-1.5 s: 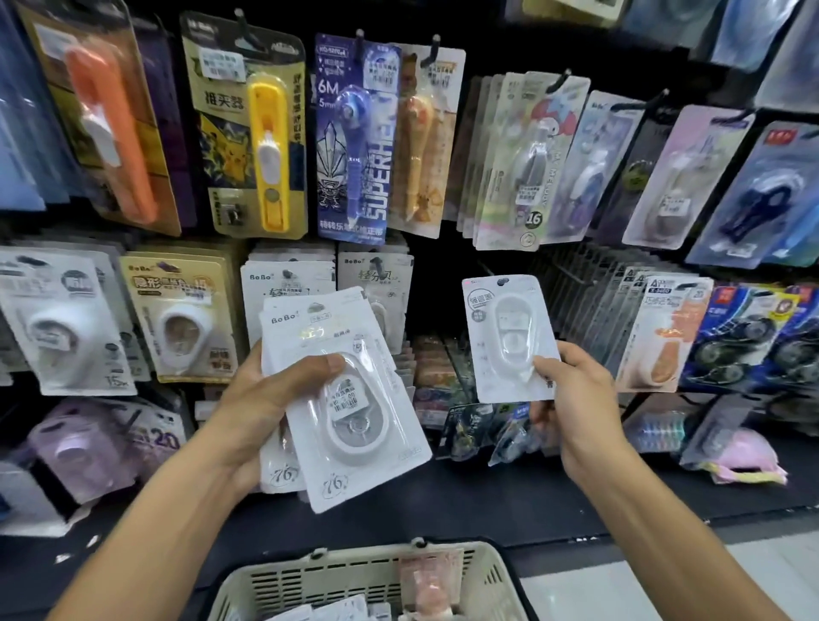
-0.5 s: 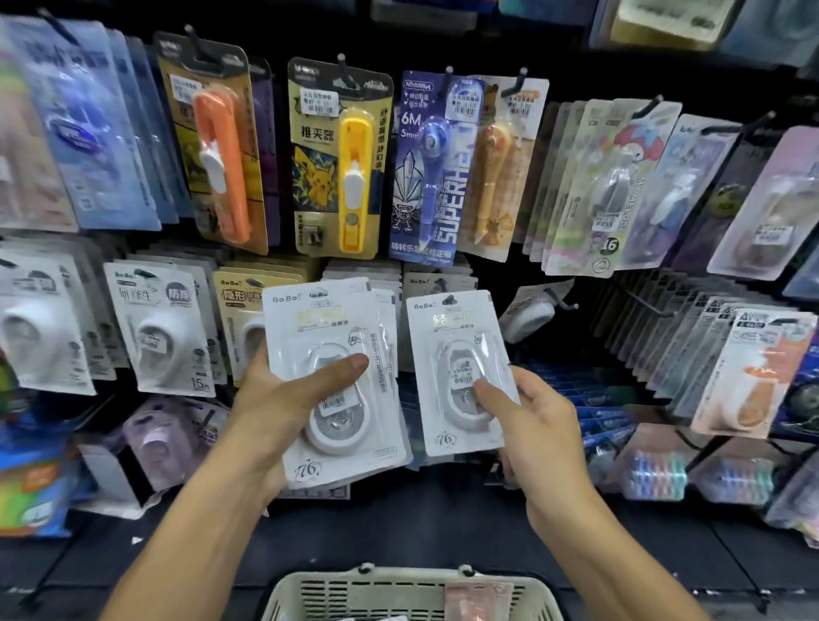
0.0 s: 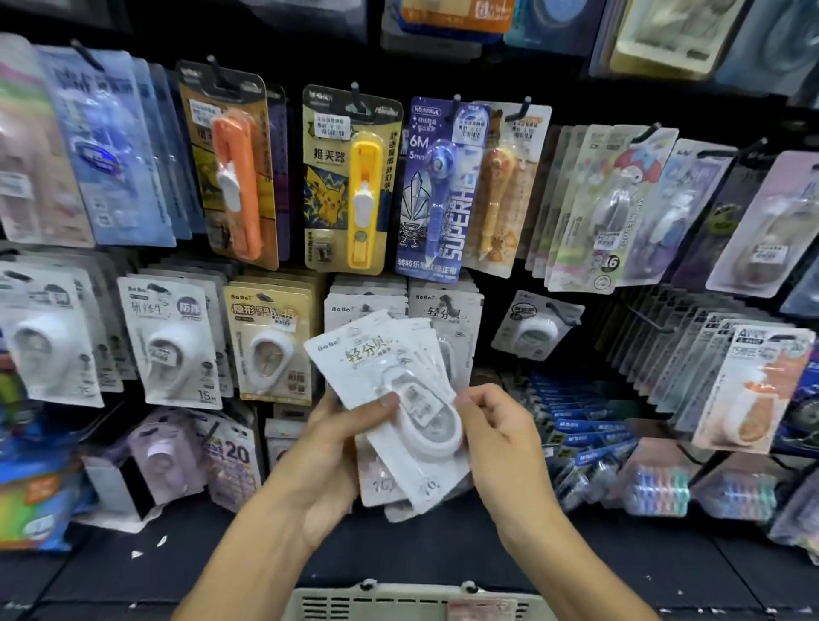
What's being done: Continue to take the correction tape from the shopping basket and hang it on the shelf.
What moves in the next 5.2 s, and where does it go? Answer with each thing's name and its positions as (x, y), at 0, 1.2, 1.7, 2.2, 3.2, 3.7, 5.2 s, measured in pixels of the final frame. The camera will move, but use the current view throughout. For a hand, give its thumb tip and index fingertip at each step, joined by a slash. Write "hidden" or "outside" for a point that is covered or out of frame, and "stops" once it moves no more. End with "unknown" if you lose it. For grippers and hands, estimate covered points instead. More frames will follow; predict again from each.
stack of white BoBo correction tape packs: (394, 416) (347, 399) (370, 412) (455, 384) (360, 359) stops
white BoBo correction tape pack: hidden (472, 383) (415, 391) (344, 401) (463, 397) (445, 366) (445, 366)
left hand: (412, 418)/(401, 375) (377, 391)/(350, 345) (386, 400)/(370, 367) (348, 364)/(342, 346) (385, 383)/(378, 354) (396, 339)/(385, 309) outside
right hand: (456, 395)/(443, 408) (524, 413)/(499, 371) (388, 397)/(418, 351) (452, 379)/(472, 338) (465, 389)/(461, 337) (468, 322)/(464, 294) outside

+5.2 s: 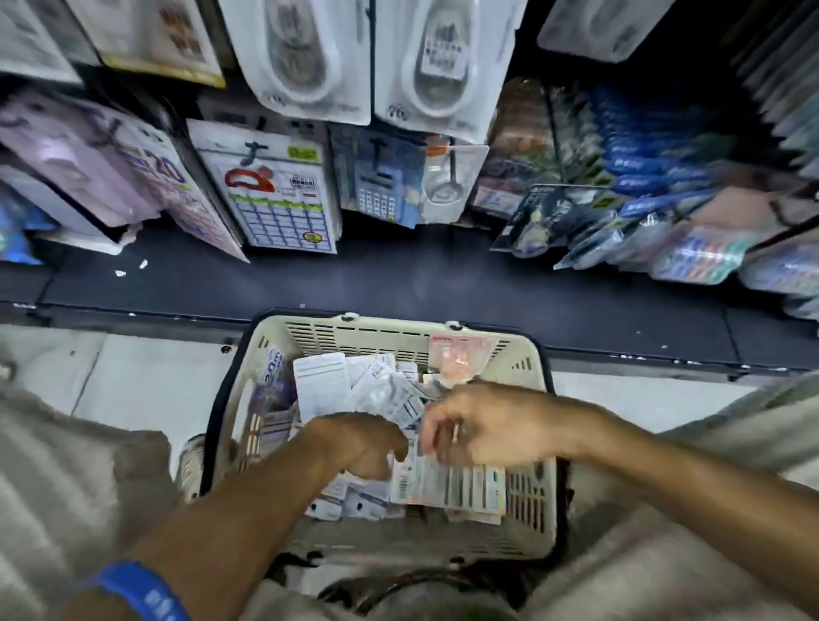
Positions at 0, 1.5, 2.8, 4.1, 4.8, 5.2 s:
pink correction tape pack: (461, 360) (340, 354) hidden hidden outside hidden
purple correction tape pack: (271, 382) (451, 362) (359, 359) (626, 27) (790, 2) outside
left hand: (383, 479)/(397, 460) (337, 337)/(338, 323) (376, 358)/(360, 331) outside outside outside
right hand: (446, 472)/(417, 468) (483, 355)/(464, 351) (446, 370)/(445, 365) outside outside outside

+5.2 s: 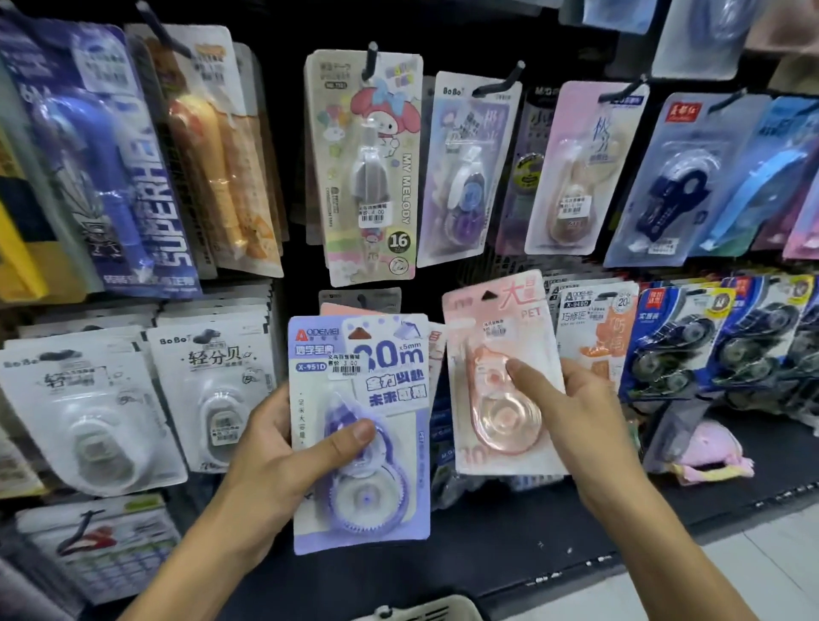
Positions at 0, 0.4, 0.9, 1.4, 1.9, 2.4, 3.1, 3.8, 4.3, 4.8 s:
pink correction tape pack: (436, 348) (430, 345) (352, 310) (347, 305) (343, 410) (350, 391) (505, 400) (408, 405) stops
purple correction tape pack: (361, 433) (359, 427) (367, 428) (357, 422) (417, 404) (472, 370) (428, 337) hidden hidden hidden
pink correction tape pack: (505, 376) (517, 396) (519, 408) (507, 397) hidden hidden hidden hidden hidden hidden
left hand: (371, 446)/(356, 380) (376, 435)/(357, 374) (382, 430)/(364, 375) (381, 422)/(355, 371) (387, 428)/(371, 381) (341, 405)/(337, 366) (343, 405)/(343, 360) (395, 421)/(402, 412) outside outside
right hand: (508, 364)/(501, 368) (536, 385)/(532, 387) (539, 376)/(563, 386) (527, 376)/(531, 384) (436, 416)/(458, 368) (498, 369)/(499, 355) (517, 397)/(530, 351) (519, 306)/(525, 282) outside outside

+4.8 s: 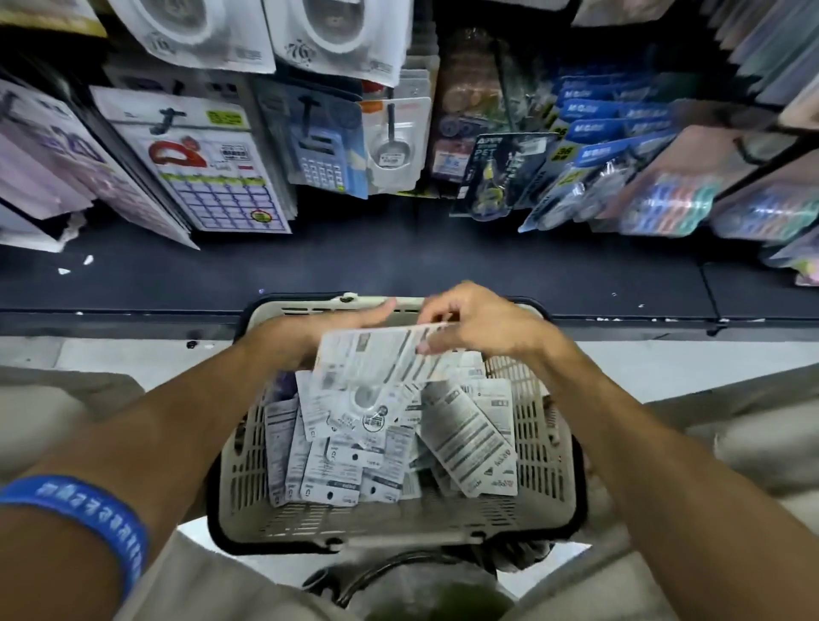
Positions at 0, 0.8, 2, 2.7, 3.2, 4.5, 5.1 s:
blue correction tape pack: (381, 359) (374, 379) (388, 275) (332, 382) (308, 387) hidden hidden
blue correction tape pack: (463, 435) (491, 411) (398, 347) (341, 393) (313, 410) (380, 306) (378, 288)
pink correction tape pack: hidden (499, 473) (511, 293) (382, 329) (363, 360) (331, 398) (329, 378)
pink correction tape pack: hidden hidden (509, 439) (499, 399) (465, 381) (383, 405) (378, 385)
green correction tape pack: hidden hidden (507, 483) (507, 483) (507, 483) (502, 474) (463, 452)
left hand: (402, 311)/(400, 370) (385, 368)/(412, 327) (411, 309)/(405, 314) (402, 326)/(398, 294) (383, 362)/(389, 330) (407, 382)/(403, 355) (396, 362)/(391, 334)
right hand: (423, 356)/(421, 348) (496, 406)/(495, 389) (535, 297)/(549, 268) (500, 422)/(508, 403) (492, 399)/(491, 396) (502, 445)/(500, 434) (474, 423)/(466, 415)

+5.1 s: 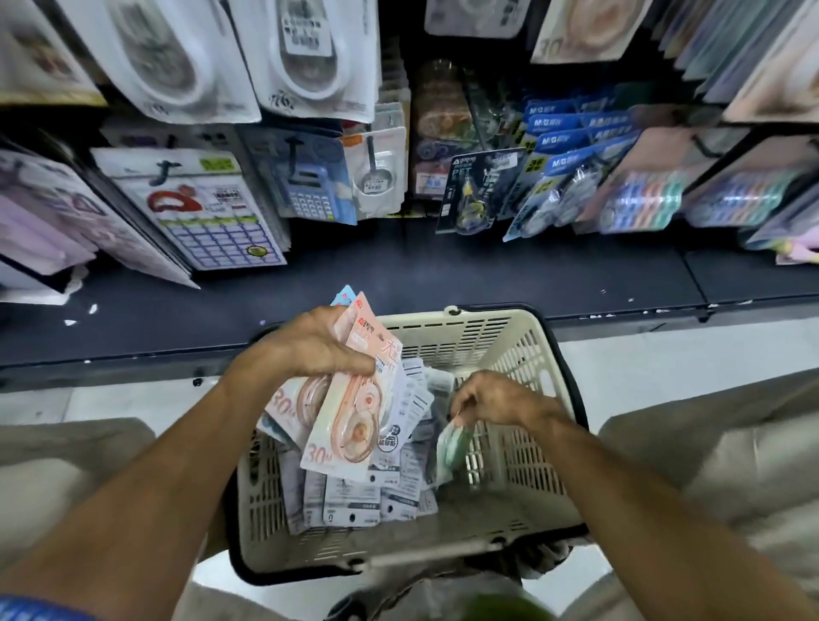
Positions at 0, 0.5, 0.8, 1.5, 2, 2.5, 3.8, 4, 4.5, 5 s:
blue correction tape pack: (343, 298) (330, 195) (343, 164) (389, 61) outside hidden outside outside outside outside
pink correction tape pack: (305, 394) (277, 383) (343, 283) (373, 247) (396, 40) hidden hidden hidden hidden hidden
pink correction tape pack: (354, 394) (375, 342) (412, 212) (467, 238) (563, 61) hidden outside outside outside outside
green correction tape pack: (452, 448) (527, 216) (525, 192) (583, 217) (746, 82) outside hidden hidden hidden hidden
left hand: (370, 369)/(363, 342) (397, 312)/(387, 261) (451, 196)/(432, 129) (475, 200)/(466, 129) (534, 98)/outside outside outside outside outside outside
right hand: (460, 418)/(451, 410) (563, 163)/(568, 200) (578, 133)/(538, 149) (544, 176)/(520, 69) (818, 23)/outside outside/(800, 8) outside outside (669, 12)/outside outside

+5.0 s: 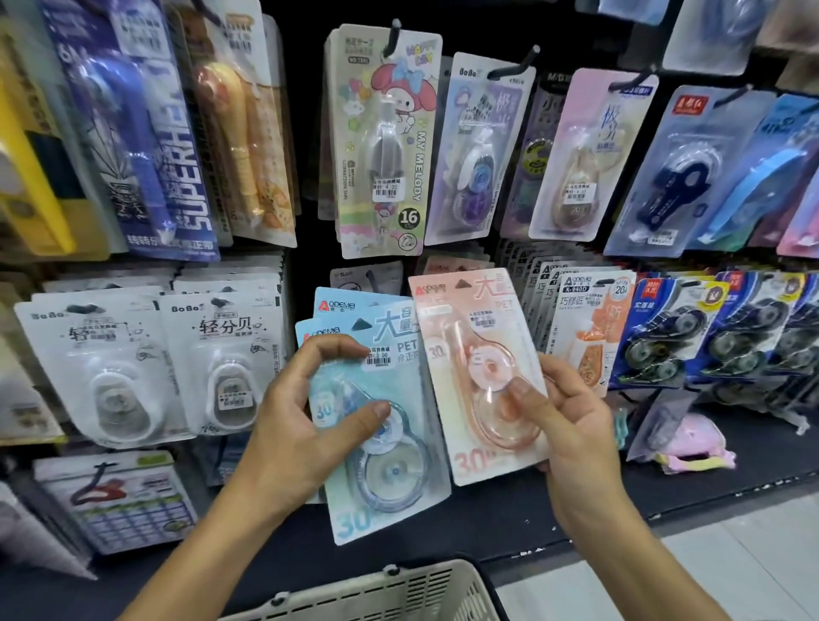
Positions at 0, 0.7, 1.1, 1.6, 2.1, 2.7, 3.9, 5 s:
blue correction tape pack: (311, 335) (304, 332) (364, 398) (354, 377) (370, 385) (493, 379) (463, 257) hidden
blue correction tape pack: (380, 416) (374, 410) (463, 375) (508, 370) (464, 334) (464, 334) hidden hidden
pink correction tape pack: (480, 375) (425, 303) (425, 303) (425, 303) (425, 303) (425, 303) hidden hidden
left hand: (388, 415)/(367, 360) (384, 406)/(363, 357) (381, 409)/(365, 335) (362, 390)/(345, 332) (379, 395)/(359, 335) (306, 371)/(298, 332) (331, 386)/(328, 328) outside
right hand: (511, 384)/(514, 360) (478, 402)/(501, 368) (487, 389)/(495, 347) (531, 380)/(527, 375) (442, 421)/(470, 350) (519, 385)/(516, 362) (472, 332)/(477, 291) outside

